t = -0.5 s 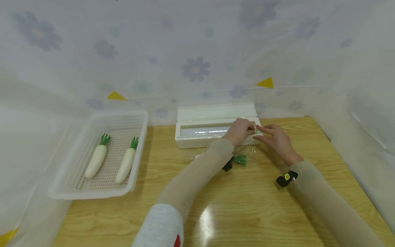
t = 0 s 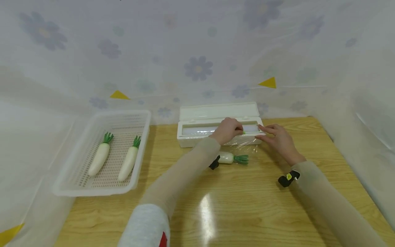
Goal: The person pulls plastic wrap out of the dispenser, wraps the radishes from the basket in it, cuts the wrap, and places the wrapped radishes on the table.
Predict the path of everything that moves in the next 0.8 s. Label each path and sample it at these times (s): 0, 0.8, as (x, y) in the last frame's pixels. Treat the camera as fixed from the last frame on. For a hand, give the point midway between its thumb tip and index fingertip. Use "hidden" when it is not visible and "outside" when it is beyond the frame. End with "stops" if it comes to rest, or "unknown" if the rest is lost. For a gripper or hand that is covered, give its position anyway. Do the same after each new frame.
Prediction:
small green slide cutter: (244, 132) (223, 133)
left hand: (245, 133) (226, 135)

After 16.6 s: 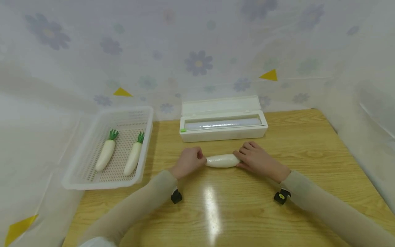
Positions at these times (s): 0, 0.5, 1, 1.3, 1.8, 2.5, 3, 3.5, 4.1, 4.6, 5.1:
left hand: (205, 160) (206, 157) (211, 157) (214, 159) (209, 157) (204, 156) (205, 156) (205, 157) (205, 154) (205, 156) (210, 160)
right hand: (237, 160) (237, 159) (237, 159) (237, 159) (243, 154) (250, 154) (249, 152) (249, 150) (246, 146) stops

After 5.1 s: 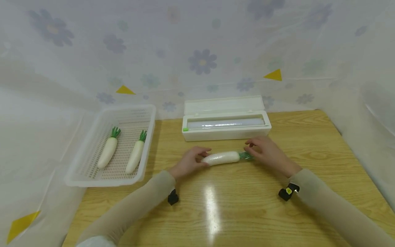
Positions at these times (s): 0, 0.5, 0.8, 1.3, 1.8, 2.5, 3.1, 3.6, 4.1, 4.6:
white radish with green leaves: (227, 157) (226, 163) (228, 165) (228, 166) (228, 167) (231, 168) (236, 174) (237, 173) (242, 171) (270, 154)
clear plastic wrap sheet: (226, 157) (225, 163) (226, 165) (227, 166) (226, 168) (230, 169) (236, 175) (237, 175) (243, 172) (271, 156)
left hand: (213, 159) (214, 165) (216, 166) (216, 171) (219, 177) (225, 172) (236, 183) (232, 176) (224, 172) (218, 168)
right hand: (246, 147) (235, 161) (235, 164) (235, 166) (235, 165) (244, 172) (237, 169) (238, 172) (244, 171) (273, 153)

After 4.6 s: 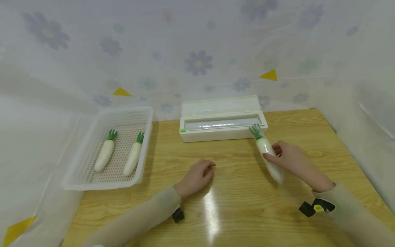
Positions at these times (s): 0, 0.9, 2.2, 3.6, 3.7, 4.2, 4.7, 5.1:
white radish with green leaves: (267, 154) (315, 127) stops
clear plastic wrap sheet: (268, 155) (315, 128) stops
left hand: (216, 168) (205, 165) (204, 166) (200, 133) (198, 130) (192, 128) stops
right hand: (270, 153) (318, 126) (316, 124) (271, 122) (267, 123) (260, 124) stops

